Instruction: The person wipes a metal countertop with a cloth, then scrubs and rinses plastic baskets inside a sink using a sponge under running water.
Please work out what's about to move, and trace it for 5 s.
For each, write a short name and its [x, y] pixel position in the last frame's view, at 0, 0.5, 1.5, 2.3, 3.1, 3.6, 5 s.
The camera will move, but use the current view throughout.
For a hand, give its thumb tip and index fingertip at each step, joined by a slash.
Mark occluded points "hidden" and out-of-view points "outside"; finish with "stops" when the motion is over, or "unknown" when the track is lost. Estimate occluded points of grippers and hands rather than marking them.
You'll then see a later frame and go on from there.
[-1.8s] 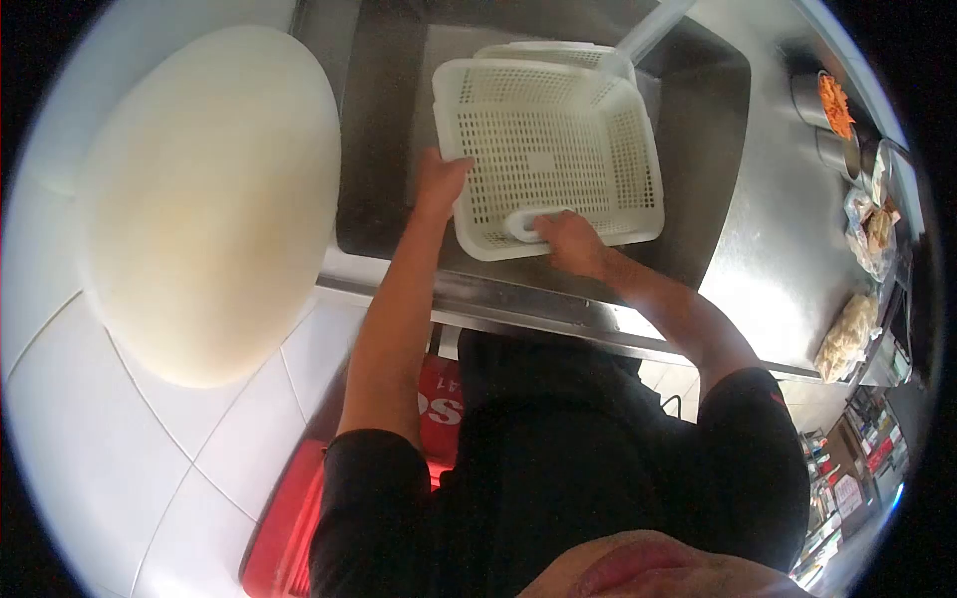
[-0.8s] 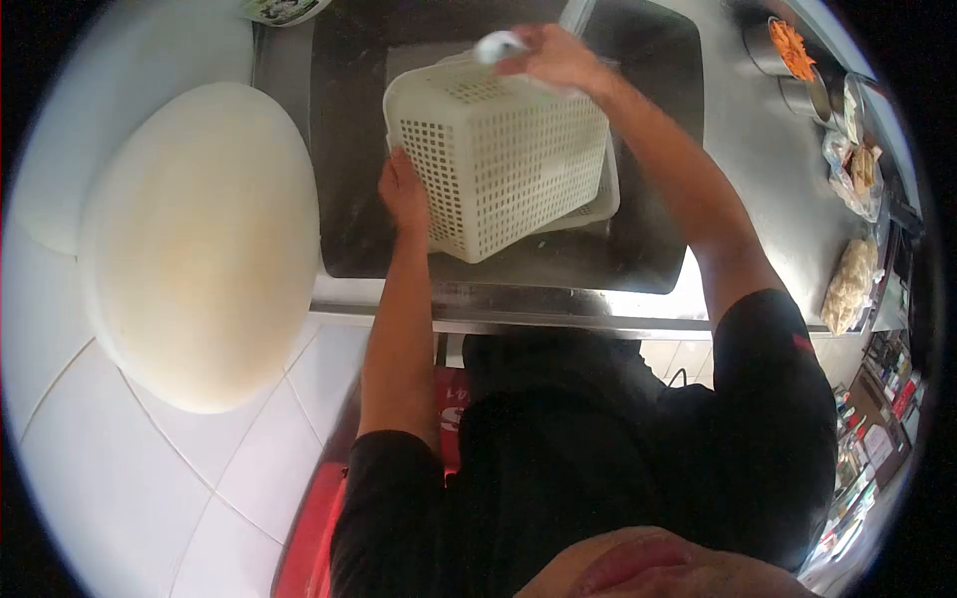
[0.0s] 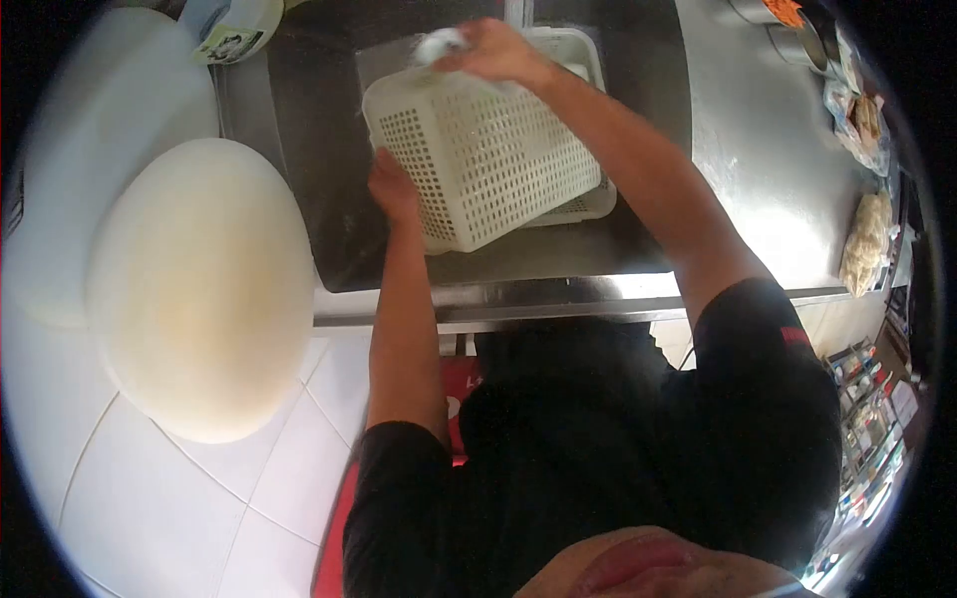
white perforated plastic basket: [481, 157] [478, 153] [466, 150] [466, 160] [587, 111] [509, 106] [558, 182]
white scrub brush with green bristles: [452, 51] [564, 81] [516, 104] [206, 6] stops
left hand: [383, 154]/[399, 160] [370, 161]/[379, 162] [370, 165]/[379, 162] [412, 135]/[428, 122] outside [299, 152]/[303, 134] [335, 333]/[336, 319]
right hand: [465, 64]/[478, 47] [539, 91]/[563, 84] [509, 96]/[516, 84] outside [680, 109]/[665, 76] [593, 3]/outside [682, 117]/[644, 68]

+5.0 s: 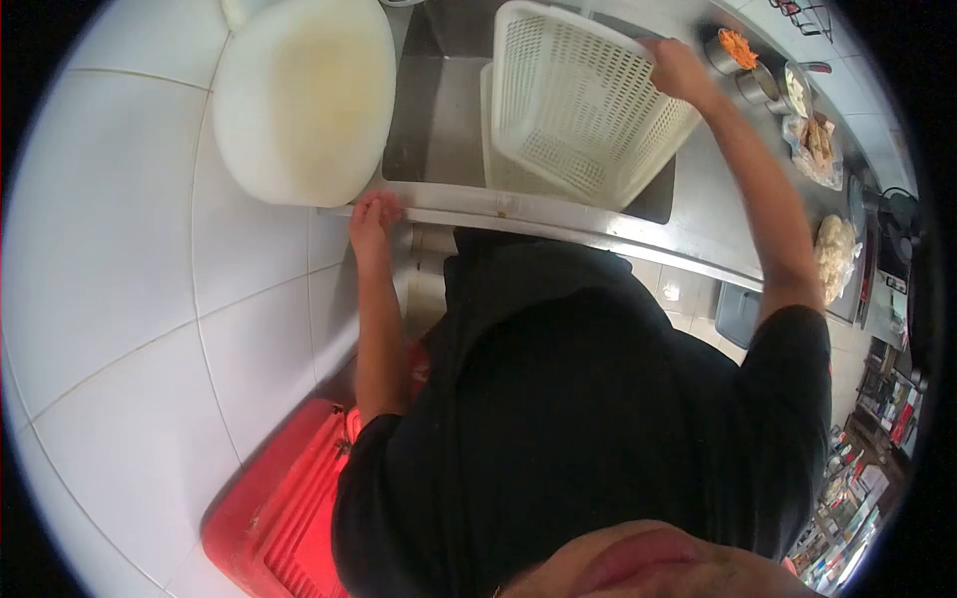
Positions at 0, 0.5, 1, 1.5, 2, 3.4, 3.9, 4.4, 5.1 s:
white perforated plastic basket: [586, 105] [573, 63] [609, 141] [746, 190] [787, 265] [782, 196] stops
left hand: [375, 200]/[381, 192] [391, 234]/[394, 227] [398, 246]/[401, 242] [406, 248]/[409, 245] [409, 269]/[408, 264] [423, 258]/[416, 249] unknown
right hand: [655, 68]/[636, 46] [636, 28]/[621, 9] [733, 171]/[706, 137] [800, 296]/[803, 286] [774, 329]/[790, 337] outside unknown

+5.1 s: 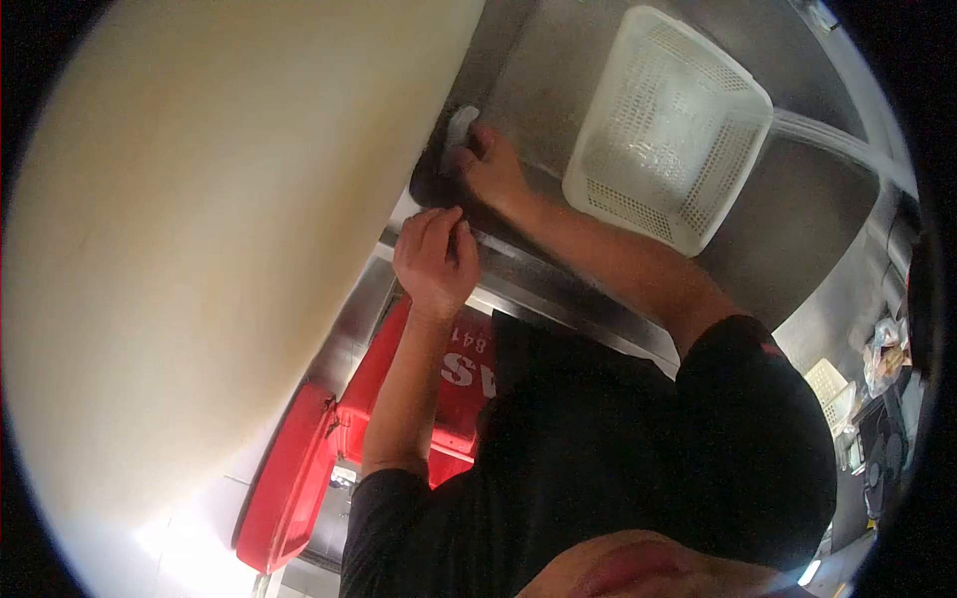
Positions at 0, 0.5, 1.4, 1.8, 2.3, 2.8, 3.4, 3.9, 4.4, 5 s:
small scrubber with blue and dark pad: [461, 135] [515, 19] [472, 114] [478, 109] [504, 168] [458, 178] outside [504, 34] [734, 80] [785, 137]
left hand: [460, 224]/[457, 211] [459, 228]/[456, 213] [461, 225]/[457, 214] [460, 225]/[458, 214] [461, 224]/[459, 213] [466, 225]/[463, 214] [463, 227]/[462, 213] [468, 227]/[466, 214] [480, 233]/[478, 222] [492, 234]/[487, 221]
right hand: [463, 138]/[473, 133] [508, 34]/[503, 33] [473, 124]/[472, 116] [479, 127]/[480, 122] [498, 175]/[506, 173] [480, 186]/[478, 178] outside [493, 62]/[498, 51] [731, 83]/[721, 69] [800, 119]/[790, 100]

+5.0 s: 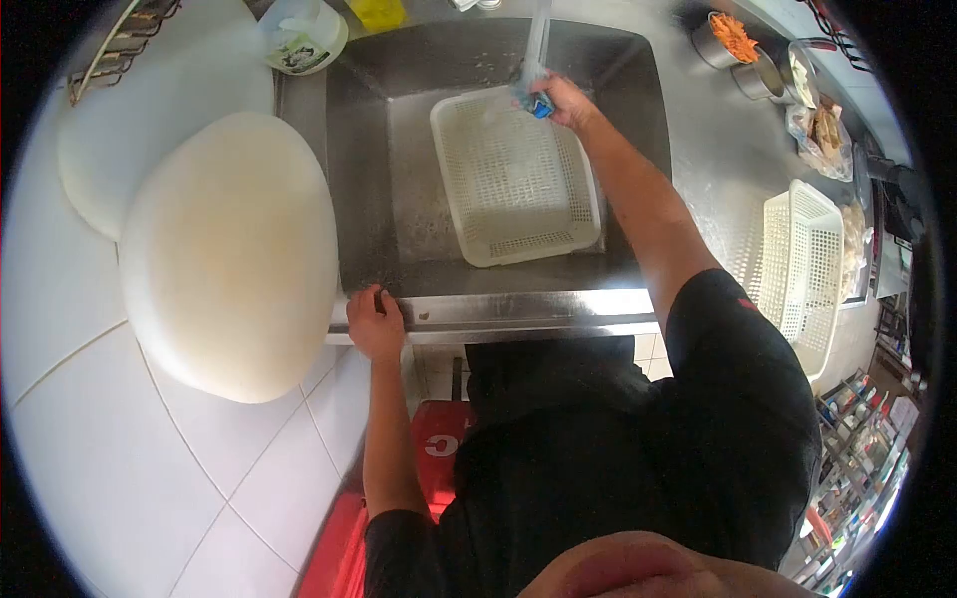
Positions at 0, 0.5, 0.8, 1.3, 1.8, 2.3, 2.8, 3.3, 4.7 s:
white perforated plastic basket: [514, 176] [510, 175] [505, 153] [508, 156] [491, 179] [486, 187] [493, 188] [484, 191] hidden
small scrubber with blue and dark pad: [537, 99] [584, 155] [546, 104] [514, 65] [430, 165] [421, 185] [473, 128] [517, 169] hidden
left hand: [382, 294]/[377, 288] [385, 292]/[380, 284] [405, 239]/[396, 225] [437, 173]/[421, 165] [429, 178]/[418, 175] [430, 202]/[416, 196] [436, 197]/[422, 188] [430, 204]/[414, 197] unknown
right hand: [528, 78]/[520, 74] [569, 162]/[588, 152] [546, 118]/[546, 99] [526, 62]/[509, 51] [436, 175]/[438, 162] [431, 193]/[426, 183] [468, 129]/[476, 126] [518, 179]/[517, 168] unknown

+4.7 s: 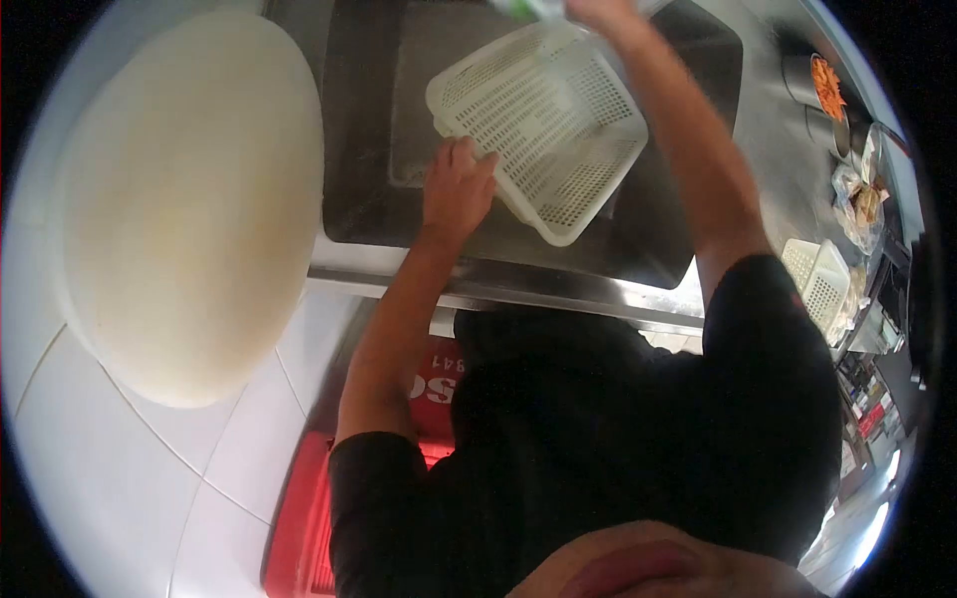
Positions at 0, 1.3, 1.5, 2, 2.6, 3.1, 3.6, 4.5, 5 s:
white perforated plastic basket: hidden [519, 121] [512, 123] [518, 132] [526, 116] [474, 74] [465, 114] stops
white scrub brush with green bristles: hidden [500, 91] [478, 124] [503, 178] [569, 48] [647, 41] [568, 58] [538, 15] [513, 98]

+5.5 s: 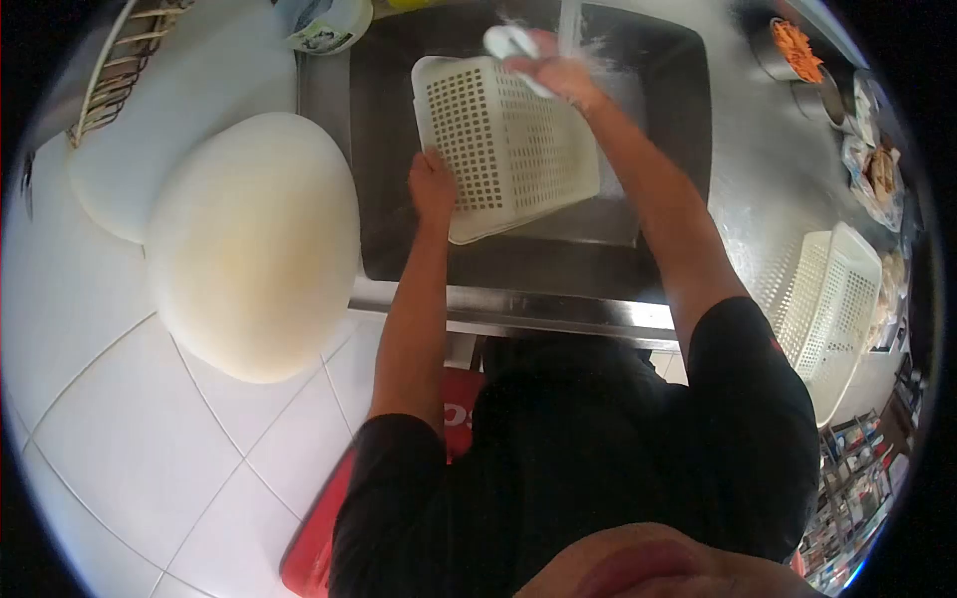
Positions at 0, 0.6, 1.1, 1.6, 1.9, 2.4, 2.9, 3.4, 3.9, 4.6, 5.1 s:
white perforated plastic basket: [504, 147] [560, 156] [550, 205] [504, 201] [498, 178] [475, 180] [487, 164] [507, 157] [585, 106] [535, 135] [519, 155]
white scrub brush with green bristles: [520, 57] [528, 169] [608, 127] [571, 134] [496, 163] [536, 92] [521, 70] [620, 152] [675, 172] [487, 17] [541, 90]
left hand: [430, 151]/[438, 165] [494, 144]/[490, 154] [479, 189]/[470, 182] [443, 169]/[433, 183] [416, 151]/[416, 168] [396, 148]/[401, 167] [423, 97]/[421, 118] [475, 68]/[467, 76] [561, 26]/[563, 26] [468, 107]/[458, 74] [436, 143]/[431, 134]
right hand: [508, 70]/[518, 44] [553, 162]/[544, 130] [585, 124]/[587, 109] [551, 151]/[568, 132] [508, 171]/[522, 134] [526, 115]/[540, 94] [517, 65]/[519, 59] [613, 146]/[629, 121] [616, 194]/[650, 167] [507, 55]/[502, 44] [541, 83]/[547, 74]

